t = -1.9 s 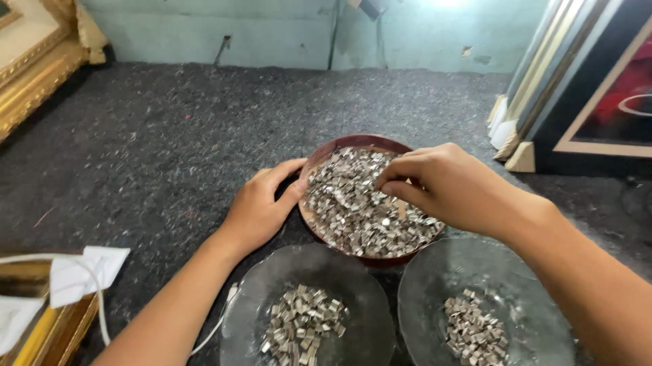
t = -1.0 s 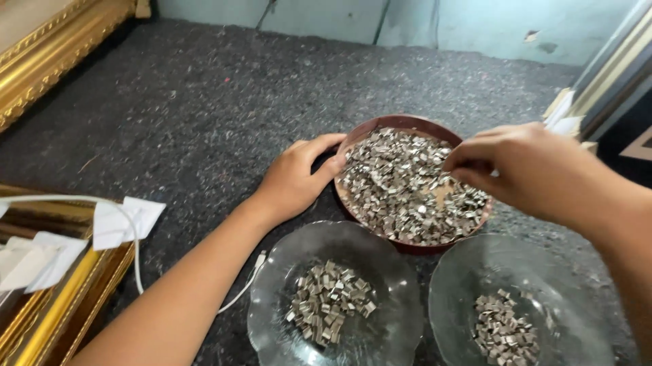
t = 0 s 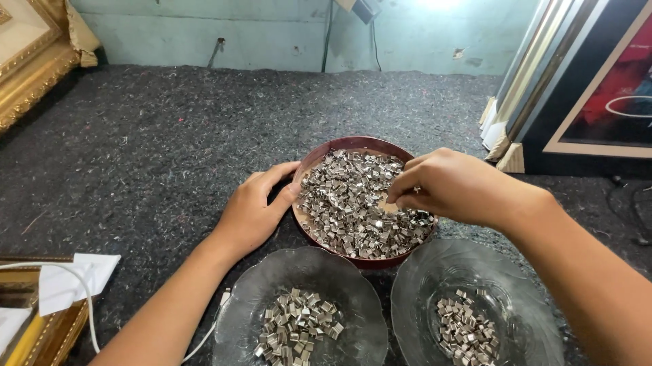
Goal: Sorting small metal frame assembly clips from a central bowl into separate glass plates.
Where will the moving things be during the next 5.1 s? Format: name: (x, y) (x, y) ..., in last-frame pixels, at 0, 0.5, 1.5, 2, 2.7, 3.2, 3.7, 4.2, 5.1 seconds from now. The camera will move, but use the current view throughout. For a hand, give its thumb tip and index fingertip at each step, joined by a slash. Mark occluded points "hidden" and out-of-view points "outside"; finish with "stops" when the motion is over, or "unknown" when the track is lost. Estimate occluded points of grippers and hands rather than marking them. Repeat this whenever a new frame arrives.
small silver metal clip: hidden hidden hidden hidden (363, 212) (295, 321) hidden hidden hidden
thin copper-colored metal piece: hidden hidden hidden hidden hidden hidden (356, 252) outside outside
right hand: (398, 204)/(400, 207) (393, 202)/(395, 200) (402, 194)/(384, 194) (377, 233)/(365, 229) (366, 214)/(364, 214) (297, 328)/(296, 321) (350, 249)/(349, 264) (465, 254)/(467, 268) (372, 222)/(359, 213)

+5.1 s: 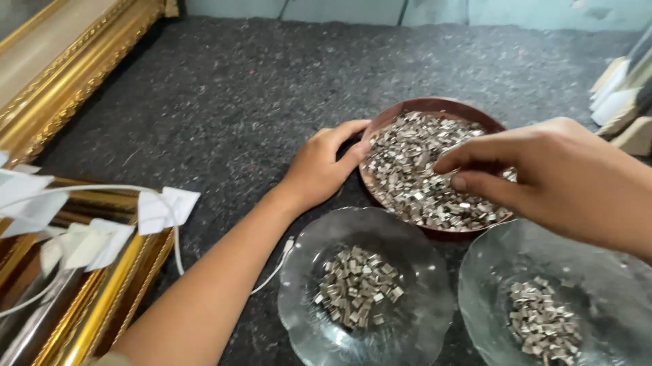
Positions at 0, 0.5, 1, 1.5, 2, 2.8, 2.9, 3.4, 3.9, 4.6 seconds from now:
small silver metal clip: hidden hidden (462, 205) (555, 238) hidden hidden hidden hidden hidden hidden
small silver metal clip: hidden hidden hidden hidden hidden hidden hidden (450, 191) (412, 221) hidden
right hand: (454, 185)/(437, 176) (455, 218)/(441, 207) (465, 212)/(460, 210) (564, 245)/(555, 245) (487, 170)/(465, 168) (459, 203)/(454, 198) (460, 203)/(456, 199) (456, 194)/(463, 194) (411, 230)/(398, 227) (461, 191)/(448, 178)

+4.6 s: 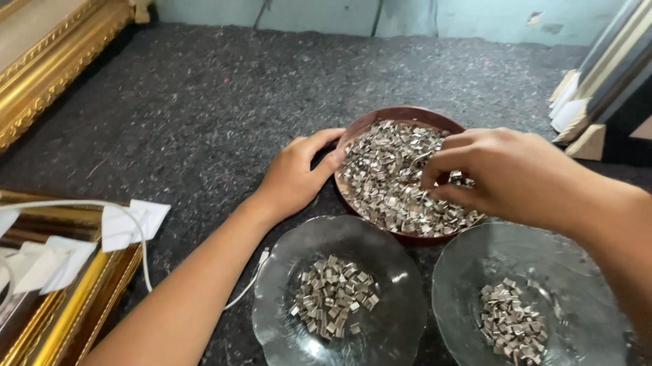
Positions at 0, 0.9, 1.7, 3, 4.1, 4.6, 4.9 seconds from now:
right hand: (434, 197)/(421, 184) (448, 173)/(436, 172) (434, 177)/(413, 167) (438, 155)/(423, 142) (446, 179)/(438, 176) (425, 200)/(423, 193) (436, 178)/(439, 176)

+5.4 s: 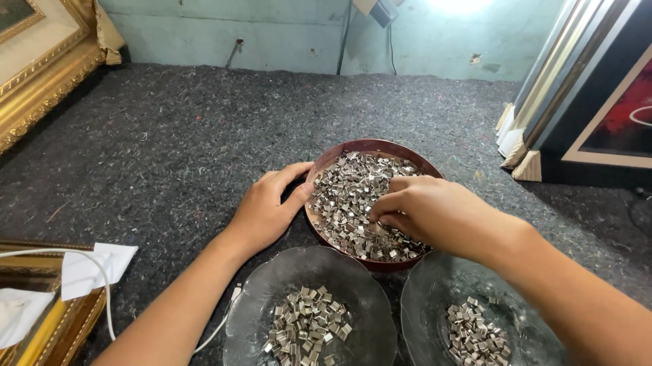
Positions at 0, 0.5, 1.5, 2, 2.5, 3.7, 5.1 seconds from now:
right hand: (385, 221)/(384, 223) (380, 225)/(382, 225) (335, 279)/(319, 271) (346, 304)/(314, 298) (331, 307)/(317, 293) (372, 287)/(369, 284) (389, 245)/(374, 231)

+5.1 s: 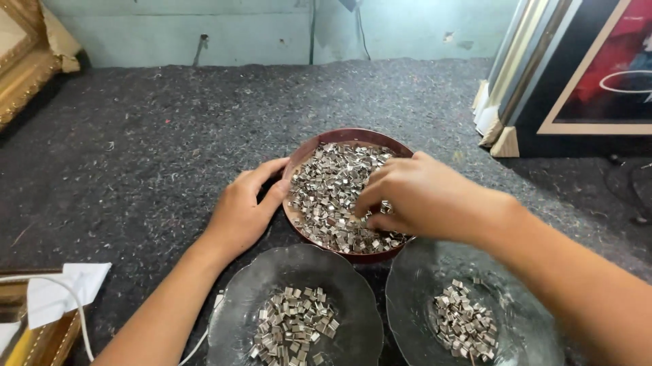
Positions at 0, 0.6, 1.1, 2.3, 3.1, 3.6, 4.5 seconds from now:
small silver metal clip: hidden hidden (352, 206) (323, 261) hidden hidden hidden
right hand: (367, 234)/(353, 220) (371, 216)/(368, 220) (362, 206)/(362, 208) (330, 266)/(320, 260) (357, 195)/(327, 171) (372, 208)/(364, 204) (380, 210)/(379, 207)

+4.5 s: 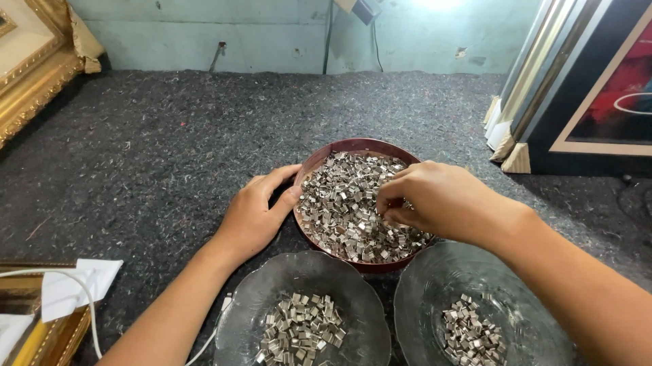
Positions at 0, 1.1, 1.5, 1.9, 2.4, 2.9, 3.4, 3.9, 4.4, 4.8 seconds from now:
small silver metal clip: hidden hidden hidden hidden hidden hidden (386, 221) (372, 218) hidden hidden
right hand: (391, 221)/(389, 218) (375, 222)/(371, 217) (396, 245)/(397, 249) (394, 227)/(390, 226) (401, 214)/(399, 208) (403, 200)/(395, 206) (396, 224)/(390, 225) (376, 217)/(385, 226) (345, 271)/(327, 266) (397, 193)/(392, 191)

